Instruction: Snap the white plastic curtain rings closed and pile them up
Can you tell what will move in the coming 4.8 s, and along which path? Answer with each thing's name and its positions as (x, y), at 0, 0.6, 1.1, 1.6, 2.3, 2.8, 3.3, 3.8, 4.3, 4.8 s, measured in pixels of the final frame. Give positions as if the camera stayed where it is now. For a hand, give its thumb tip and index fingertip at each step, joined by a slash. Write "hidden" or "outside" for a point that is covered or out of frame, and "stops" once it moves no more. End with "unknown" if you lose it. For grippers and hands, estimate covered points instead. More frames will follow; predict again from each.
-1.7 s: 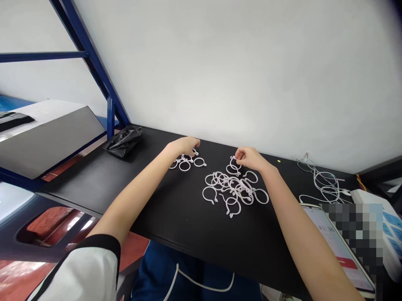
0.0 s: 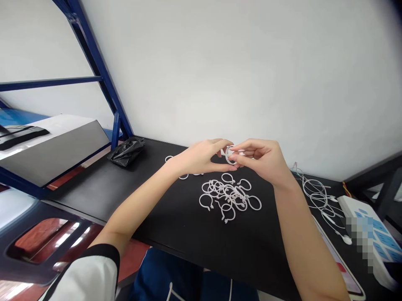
white plastic curtain ring: (232, 156) (235, 154) (229, 154) (228, 154) (226, 155) (224, 158) (222, 159) stops
left hand: (237, 171)/(235, 154) (236, 163)/(247, 144) (238, 162)/(238, 146) (243, 173)/(237, 143) (235, 163)/(233, 151) (232, 161)/(229, 155) (230, 159)/(226, 158) stops
right hand: (230, 160)/(231, 153) (244, 164)/(243, 149) (245, 161)/(245, 159) (247, 157)/(245, 156) (248, 160)/(251, 161) (243, 166)/(247, 163) (241, 165)/(245, 163) (241, 164)/(244, 167) (241, 162)/(244, 168) (242, 162)/(241, 169)

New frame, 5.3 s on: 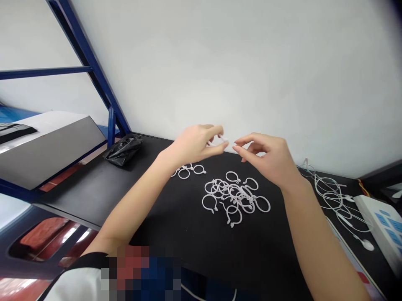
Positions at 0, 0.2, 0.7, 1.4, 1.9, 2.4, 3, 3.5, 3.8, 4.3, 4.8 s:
white plastic curtain ring: (216, 140) (201, 149) (178, 162) (179, 163) hidden hidden hidden hidden hidden hidden hidden
white plastic curtain ring: (232, 176) (232, 176) (232, 176) (230, 171) (247, 161) (244, 164) (242, 161) (239, 158) (234, 156) (230, 151) (222, 147)
left hand: (227, 146)/(220, 141) (202, 146)/(195, 147) (190, 161)/(187, 157) (187, 169)/(188, 156) (230, 164)/(240, 153) (246, 168)/(253, 165) (247, 164)/(242, 166) (249, 163)/(239, 168) (244, 161)/(237, 165) (240, 158)/(252, 150) (252, 176)/(255, 136)
right hand: (236, 148)/(237, 148) (236, 157)/(236, 156) (231, 172)/(231, 170) (227, 166)/(227, 164) (233, 158)/(235, 156) (218, 163)/(225, 169) (227, 157)/(231, 162) (244, 152)/(241, 154) (253, 171)/(246, 161) (239, 167)/(243, 155) (243, 160)/(249, 158)

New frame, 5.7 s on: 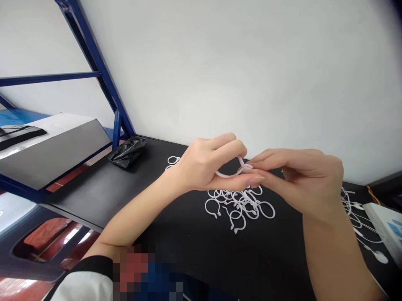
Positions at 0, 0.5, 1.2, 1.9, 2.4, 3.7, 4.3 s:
white plastic curtain ring: (229, 166) (230, 171) (237, 168) (235, 171) (235, 171) (231, 177) (233, 174)
left hand: (266, 185)/(239, 165) (261, 180)/(234, 167) (264, 194)/(245, 160) (259, 181)/(240, 168) (260, 183)/(241, 167) (251, 181)/(241, 174) (266, 197)/(243, 171)
right hand: (248, 176)/(254, 180) (249, 178)/(251, 175) (255, 177)/(261, 178) (258, 179)/(265, 178) (258, 180)/(263, 180) (262, 182)/(266, 191) (261, 176)/(264, 185)

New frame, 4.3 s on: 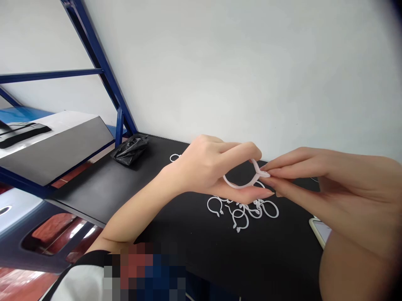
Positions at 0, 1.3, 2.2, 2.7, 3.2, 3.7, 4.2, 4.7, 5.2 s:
white plastic curtain ring: (241, 171) (187, 167) (189, 166) (190, 165) (188, 164) (187, 163) hidden hidden hidden
white plastic curtain ring: hidden (258, 188) (254, 185) (253, 181) (251, 176) (250, 170) (256, 175) (253, 171) (255, 169)
left hand: (274, 197)/(249, 168) (196, 172)/(191, 162) (196, 169)/(192, 165) (196, 166)/(193, 162) unknown
right hand: (268, 174)/(272, 184) (254, 181)/(256, 178) (249, 180)/(250, 178) unknown

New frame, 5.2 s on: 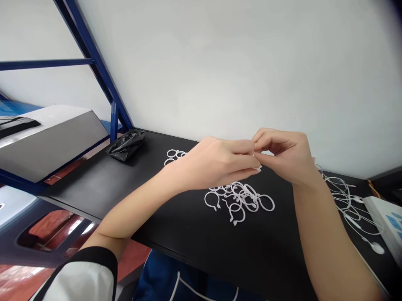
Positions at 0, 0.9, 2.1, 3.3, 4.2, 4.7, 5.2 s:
white plastic curtain ring: (252, 162) (247, 156) (239, 154) (230, 159) (233, 160) (231, 163) (229, 164)
left hand: (256, 169)/(248, 169) (241, 155)/(253, 151) (226, 155)/(246, 153) (236, 185)/(243, 154) (241, 166)/(237, 158) (239, 166)/(236, 161) (238, 167)/(232, 166)
right hand: (245, 154)/(254, 157) (254, 149)/(260, 146) (248, 169)/(249, 164) (249, 171)/(250, 179) (249, 179)/(254, 186) (249, 174)/(254, 182) (250, 173)/(252, 178)

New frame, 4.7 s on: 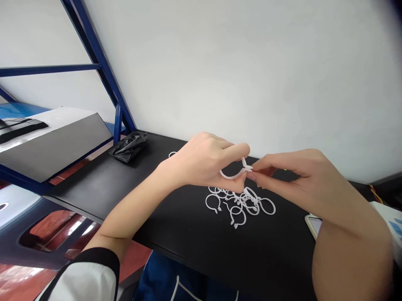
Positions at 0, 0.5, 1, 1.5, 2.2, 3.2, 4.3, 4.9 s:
white plastic curtain ring: (232, 166) (230, 168) (229, 171) (229, 173) (231, 170) (188, 156) (179, 163) (180, 160)
left hand: (240, 170)/(237, 165) (239, 170)/(233, 169) (240, 173)/(231, 172) (241, 176)/(231, 174) (246, 177)/(234, 170) (190, 161)/(193, 154) (185, 166)/(187, 156) (214, 176)/(213, 170)
right hand: (249, 177)/(254, 185) (250, 176)/(252, 181) (254, 177)/(249, 182) (255, 178)/(253, 185) (257, 175)/(254, 184) (240, 164)/(237, 168) (226, 176)/(227, 179) (218, 183)/(221, 182)

